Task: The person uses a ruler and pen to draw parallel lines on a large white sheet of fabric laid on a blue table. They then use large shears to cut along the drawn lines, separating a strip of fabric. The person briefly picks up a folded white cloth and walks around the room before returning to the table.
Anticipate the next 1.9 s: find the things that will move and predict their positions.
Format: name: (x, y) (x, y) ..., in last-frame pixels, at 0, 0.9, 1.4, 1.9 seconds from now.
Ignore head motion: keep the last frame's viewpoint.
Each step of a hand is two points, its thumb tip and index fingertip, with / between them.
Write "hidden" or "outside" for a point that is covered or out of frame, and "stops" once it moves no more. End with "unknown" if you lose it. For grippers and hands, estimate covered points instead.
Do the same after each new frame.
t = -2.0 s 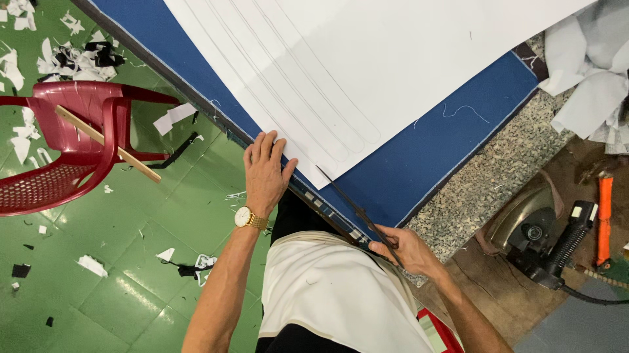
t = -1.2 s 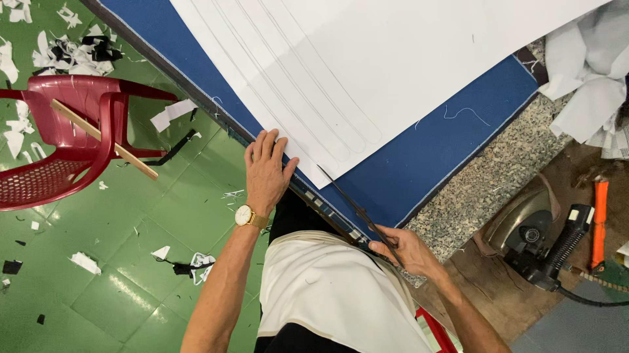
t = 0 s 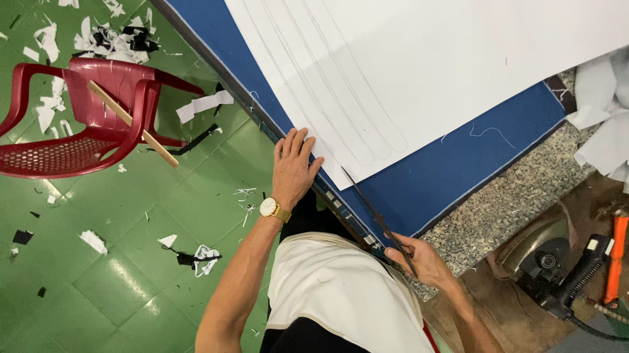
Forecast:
large dark metal shears: (379, 220) (382, 222) (388, 230) (398, 236)
right hand: (387, 251)/(388, 236) (390, 255)/(385, 237) (398, 264)/(395, 244) (407, 271)/(401, 250)

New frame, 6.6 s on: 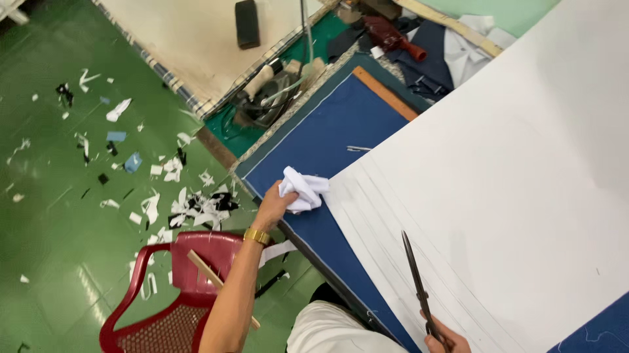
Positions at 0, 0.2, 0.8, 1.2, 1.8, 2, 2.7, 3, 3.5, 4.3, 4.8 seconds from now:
large dark metal shears: (423, 295) (414, 275) (257, 216) (30, 145) outside outside outside outside outside outside outside
folded white cloth: (303, 189) (272, 218) (144, 294) outside outside outside outside outside outside outside outside
left hand: (294, 194)/(292, 188) (267, 226)/(267, 220) (147, 300)/(153, 296) outside outside outside outside outside outside outside outside
right hand: (427, 327)/(422, 308) (422, 314)/(416, 291) (273, 247)/(267, 217) (60, 172)/(56, 143) outside outside outside outside outside outside outside

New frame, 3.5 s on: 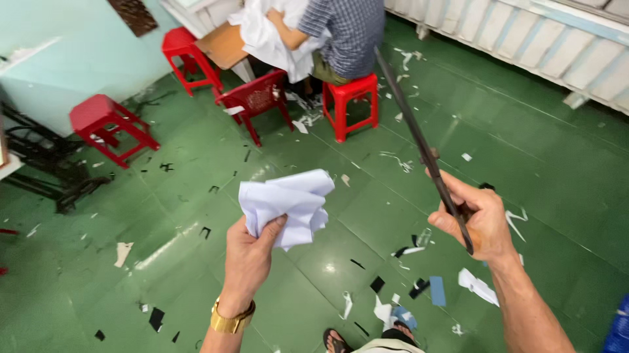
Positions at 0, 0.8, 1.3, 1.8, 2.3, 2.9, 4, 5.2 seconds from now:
large dark metal shears: (429, 159) outside outside outside hidden hidden hidden hidden
folded white cloth: (286, 207) outside outside outside outside hidden hidden hidden
left hand: (279, 221)/(281, 225) outside outside outside unknown
right hand: (427, 219)/(429, 172) outside/(9, 352) outside outside unknown

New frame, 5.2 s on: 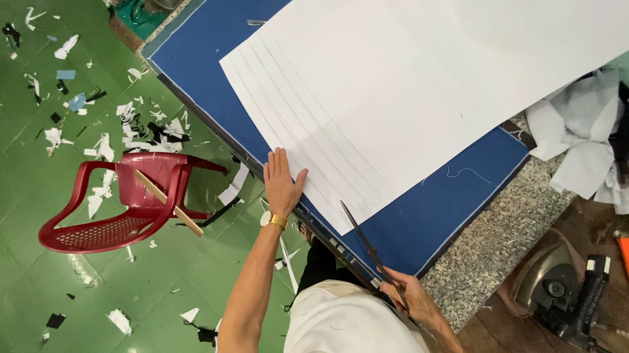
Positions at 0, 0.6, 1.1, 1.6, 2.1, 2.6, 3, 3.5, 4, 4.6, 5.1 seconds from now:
large dark metal shears: (374, 255) (358, 249) (385, 254) (387, 255) (407, 233) (492, 204) (496, 186) (475, 184) stops
left hand: (308, 171)/(286, 150) (319, 179)/(302, 152) (307, 175)/(287, 160) (303, 165)/(290, 154) (297, 161)/(278, 147) (298, 161)/(284, 148) (299, 163)/(283, 147) (291, 163)/(279, 143) (251, 130)/(251, 113) (246, 102)/(241, 85) (251, 102)/(241, 82)
right hand: (381, 283)/(376, 265) (367, 280)/(361, 264) (391, 284)/(387, 269) (394, 288)/(390, 271) (400, 266)/(413, 247) (467, 215)/(477, 219) (468, 202)/(490, 202) (324, 147)/(339, 127) (282, 130)/(308, 115) (258, 135)/(267, 115) (260, 128)/(268, 112)

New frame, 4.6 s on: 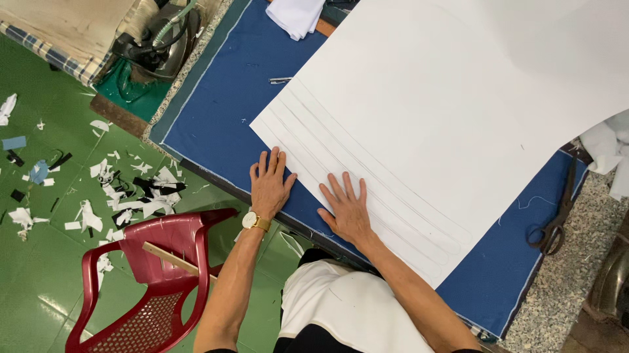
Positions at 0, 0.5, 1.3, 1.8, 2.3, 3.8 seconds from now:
clear ballpoint pen: (282, 80) (282, 80) (282, 80) (282, 80) (262, 76) (255, 67)
left hand: (296, 174)/(284, 154) (304, 173)/(284, 151) (308, 136)/(288, 105) (307, 134)/(287, 102) (306, 134)/(287, 106) (307, 135)/(287, 101)
right hand: (321, 209)/(324, 183) (322, 201)/(323, 179) (321, 202)/(323, 180) (305, 140)/(304, 129) (256, 72)/(255, 75) (311, 176)/(317, 151)

